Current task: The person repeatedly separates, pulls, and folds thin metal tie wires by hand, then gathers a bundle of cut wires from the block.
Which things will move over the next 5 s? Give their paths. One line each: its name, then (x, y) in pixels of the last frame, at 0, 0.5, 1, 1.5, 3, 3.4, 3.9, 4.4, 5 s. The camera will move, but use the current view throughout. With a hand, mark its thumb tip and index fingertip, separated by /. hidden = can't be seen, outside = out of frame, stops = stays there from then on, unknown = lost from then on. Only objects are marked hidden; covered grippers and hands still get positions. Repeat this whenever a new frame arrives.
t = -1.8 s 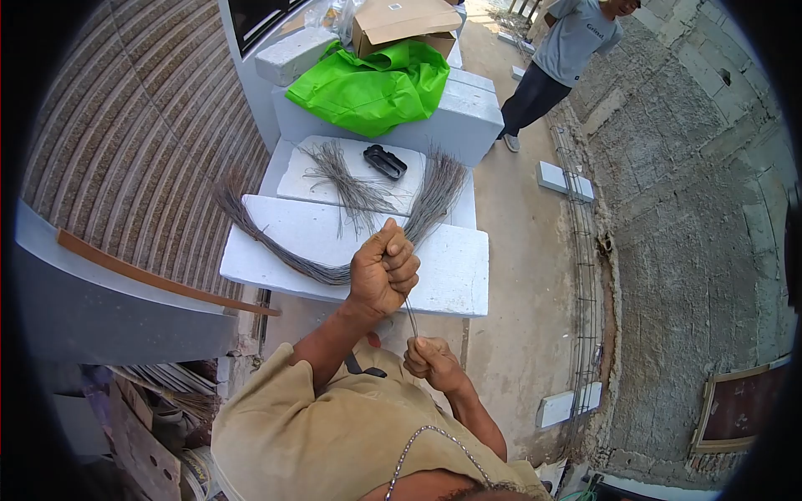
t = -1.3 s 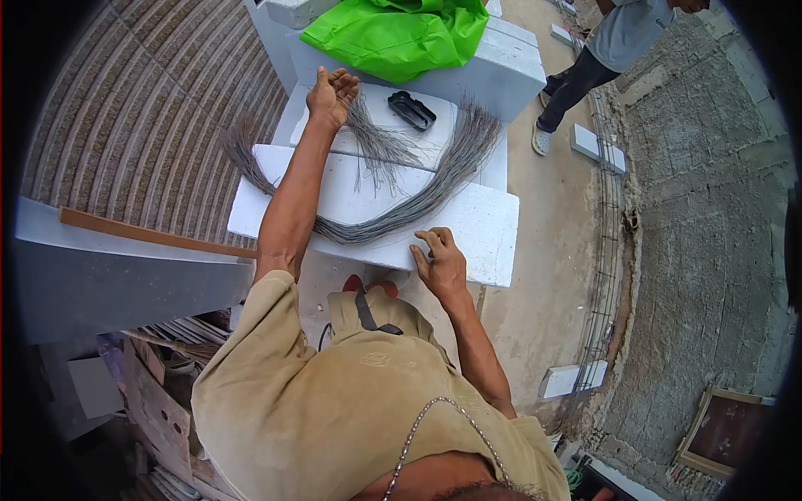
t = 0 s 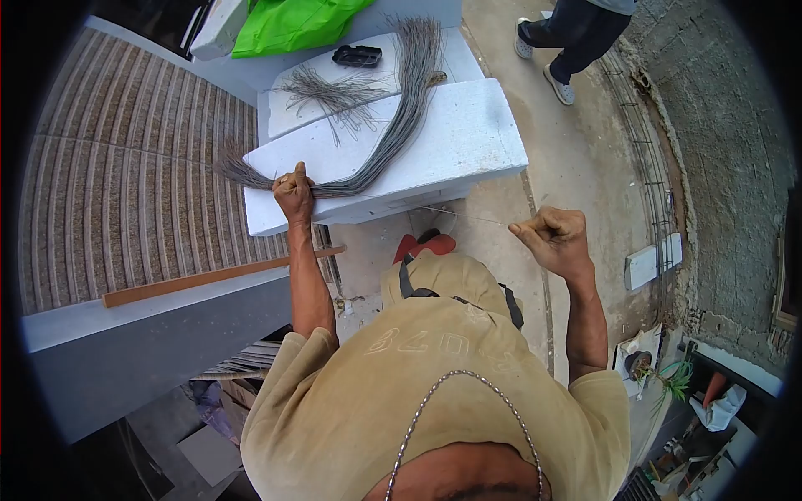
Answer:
thin metal tie wire: (420, 207) (447, 262) (553, 375) (648, 307) (599, 156) (606, 163) (601, 137) (556, 183) (546, 182)
left hand: (303, 162)/(308, 185) (301, 162)/(307, 182) (384, 215)/(416, 140) (725, 227)/(746, 243) outside (521, 17)/(541, 31) (533, 39)/(551, 57) (522, 35)/(534, 47) (505, 10)/(521, 18)
right hand: (517, 227)/(527, 232) (613, 344)/(628, 355) (673, 434)/(675, 432) (631, 344)/(602, 317) (551, 261)/(527, 272) (581, 269)/(576, 244) (564, 277)/(576, 253) (549, 288)/(555, 268) (538, 297)/(539, 275)

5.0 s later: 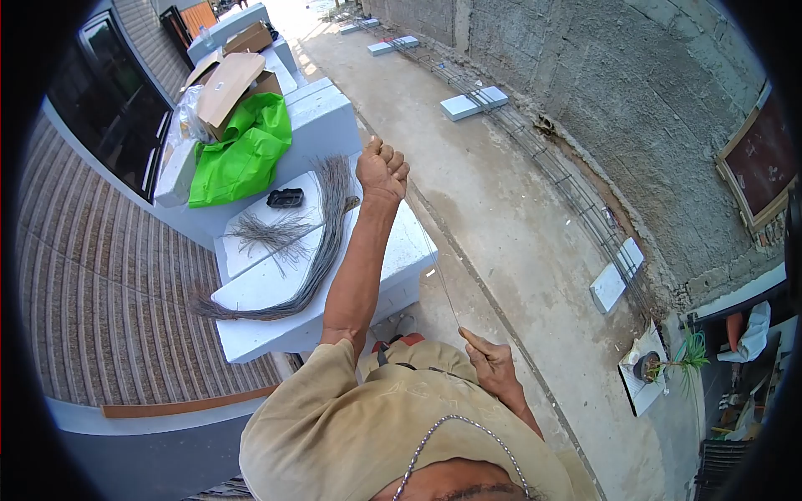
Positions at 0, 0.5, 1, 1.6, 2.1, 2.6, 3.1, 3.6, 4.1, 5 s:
thin metal tie wire: (434, 257) (457, 249) (530, 281) (490, 313) (456, 363) (367, 284) hidden hidden hidden hidden
thin metal tie wire: hidden hidden hidden hidden hidden hidden hidden (375, 224) (511, 279) (566, 337)
left hand: (370, 136)/(380, 138) (459, 186)/(468, 172) (507, 292)/(492, 305) (488, 316)/(472, 324) (417, 356)/(438, 342) (322, 289)/(327, 280) (257, 258)/(250, 242) (257, 295)/(261, 311) (260, 285)/(259, 290) (652, 201)/(655, 233)
right hand: (470, 349)/(463, 331) (501, 308)/(499, 292) (533, 293)/(540, 280) (503, 324)/(499, 305) (465, 368)/(486, 372) (430, 312)/(428, 293) (332, 281)/(325, 277) (379, 282)/(393, 275) (657, 328)/(665, 336) (671, 272)/(641, 247)

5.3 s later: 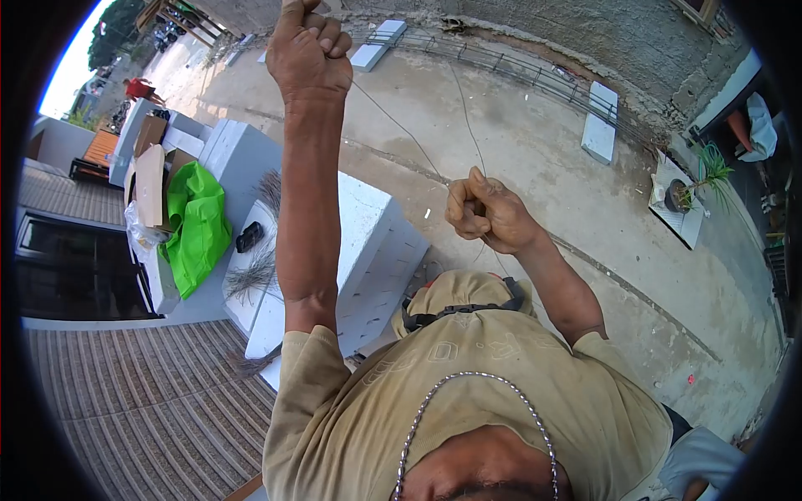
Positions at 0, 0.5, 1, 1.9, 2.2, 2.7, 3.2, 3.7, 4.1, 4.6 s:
thin metal tie wire: (414, 140) (323, 87) (329, 96) (348, 166) (338, 146) (353, 196) (376, 194) (372, 210) (351, 179) (459, 198)
left hand: outside (195, 81)/(212, 78) (228, 69)/(238, 66) (286, 108)/(285, 86) (280, 101)/(272, 82) (251, 98)/(247, 92) (276, 124)/(309, 114) (268, 143)/(282, 142) (311, 155)/(334, 136) (437, 232)/(447, 244)
right hand: (473, 165)/(454, 219) (449, 219)/(408, 220) (402, 245)/(399, 270) (440, 259)/(437, 283) (457, 241)/(452, 263) (457, 271)/(458, 275) (458, 264)/(454, 268) (462, 283)/(460, 284) (453, 249)/(447, 247) (486, 198)/(482, 190)

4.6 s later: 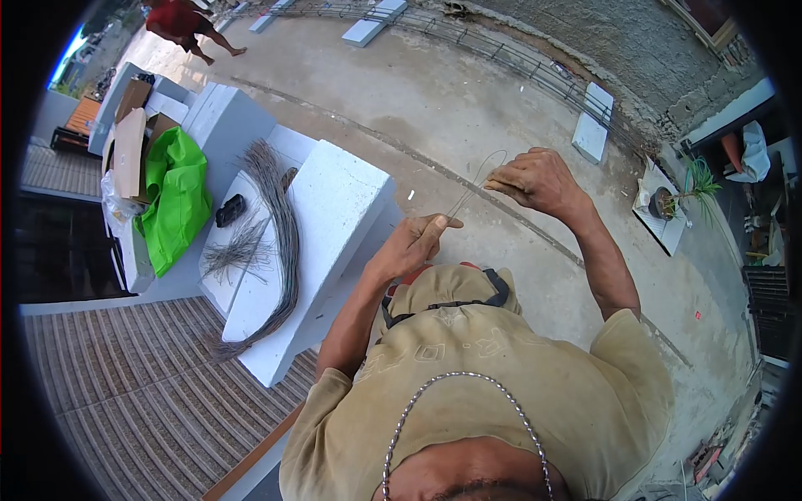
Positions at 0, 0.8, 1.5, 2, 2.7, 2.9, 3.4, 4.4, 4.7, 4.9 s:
thin metal tie wire: (471, 185) (439, 258) (356, 239) (211, 305) hidden hidden hidden hidden hidden hidden
thin metal tie wire: hidden hidden hidden hidden hidden hidden hidden (278, 197) (335, 151) (454, 79)
left hand: (447, 219)/(453, 232) (425, 265)/(427, 265) (328, 281)/(325, 257) (232, 306)/(232, 298) (236, 265)/(239, 260) (244, 286)/(241, 282) (266, 300)/(273, 314) (252, 303)/(267, 310) (254, 302)/(269, 310) (239, 297)/(243, 291)
right hand: (499, 187)/(495, 179) (448, 254)/(442, 230) (477, 214)/(476, 229) (464, 253)/(468, 246) (458, 247)/(462, 238) (424, 261)/(427, 253) (305, 273)/(286, 269) (344, 240)/(356, 226) (501, 61)/(532, 64) (615, 46)/(643, 62)

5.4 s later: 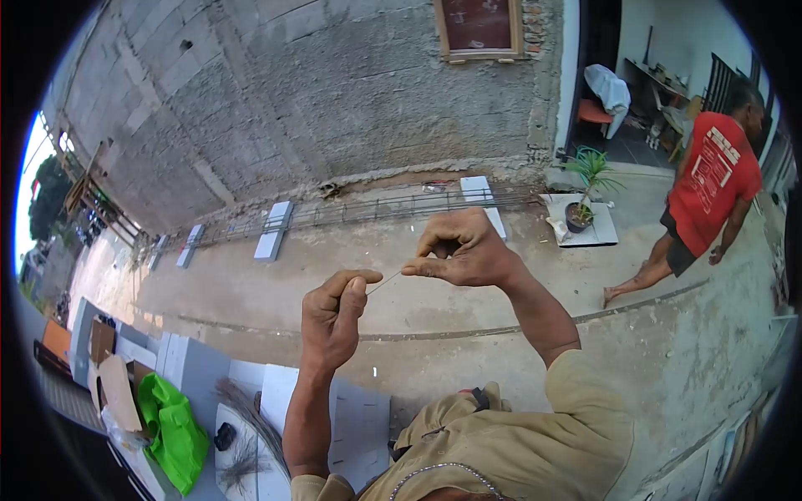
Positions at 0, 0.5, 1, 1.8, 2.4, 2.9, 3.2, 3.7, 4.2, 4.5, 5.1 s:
thin metal tie wire: (383, 282) (541, 331) (523, 356) (531, 366) (629, 365) (661, 322) (659, 314) (656, 320) (642, 318) (638, 325) (688, 403)
left hand: (354, 281)/(368, 264) (499, 244)/(526, 240) (515, 245)/(505, 252) (533, 286)/(537, 273) (636, 273)/(635, 260) (674, 251)/(673, 240) (679, 241)/(676, 230) (690, 259)/(692, 271) (674, 260)/(674, 264) (677, 275)/(673, 282) (699, 416)/(693, 421)
right hand: (408, 271)/(425, 261) (537, 389)/(525, 361) (510, 429)/(509, 411) (519, 437)/(528, 424) (601, 436)/(617, 421) (635, 389)/(641, 378) (622, 372)/(632, 365) (606, 376)/(611, 373) (601, 376)/(607, 372) (587, 376)/(600, 369) (643, 445)/(651, 444)

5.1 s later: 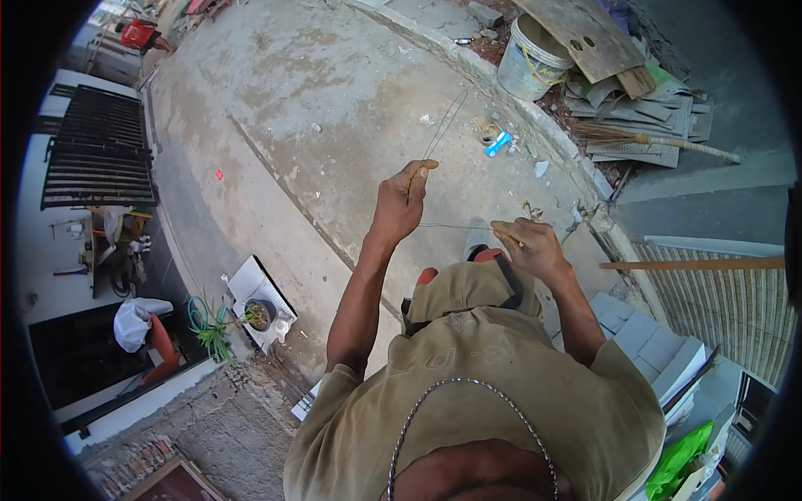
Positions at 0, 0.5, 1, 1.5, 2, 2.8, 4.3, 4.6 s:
thin metal tie wire: (411, 200) (502, 184) (470, 229) (505, 331) (647, 399) hidden hidden hidden
thin metal tie wire: hidden hidden hidden hidden hidden (631, 437) outside outside
left hand: (424, 170)/(431, 166) (477, 189)/(463, 207) (465, 223)/(438, 218) (503, 308)/(516, 301) (652, 384)/(655, 392) (677, 406)/(678, 410) outside unknown
right hand: (499, 244)/(493, 231) (523, 192)/(527, 176) (475, 248)/(493, 229) (508, 359)/(486, 357) (584, 468)/(585, 470) (628, 445)/(627, 438) outside (593, 497)/(590, 493)

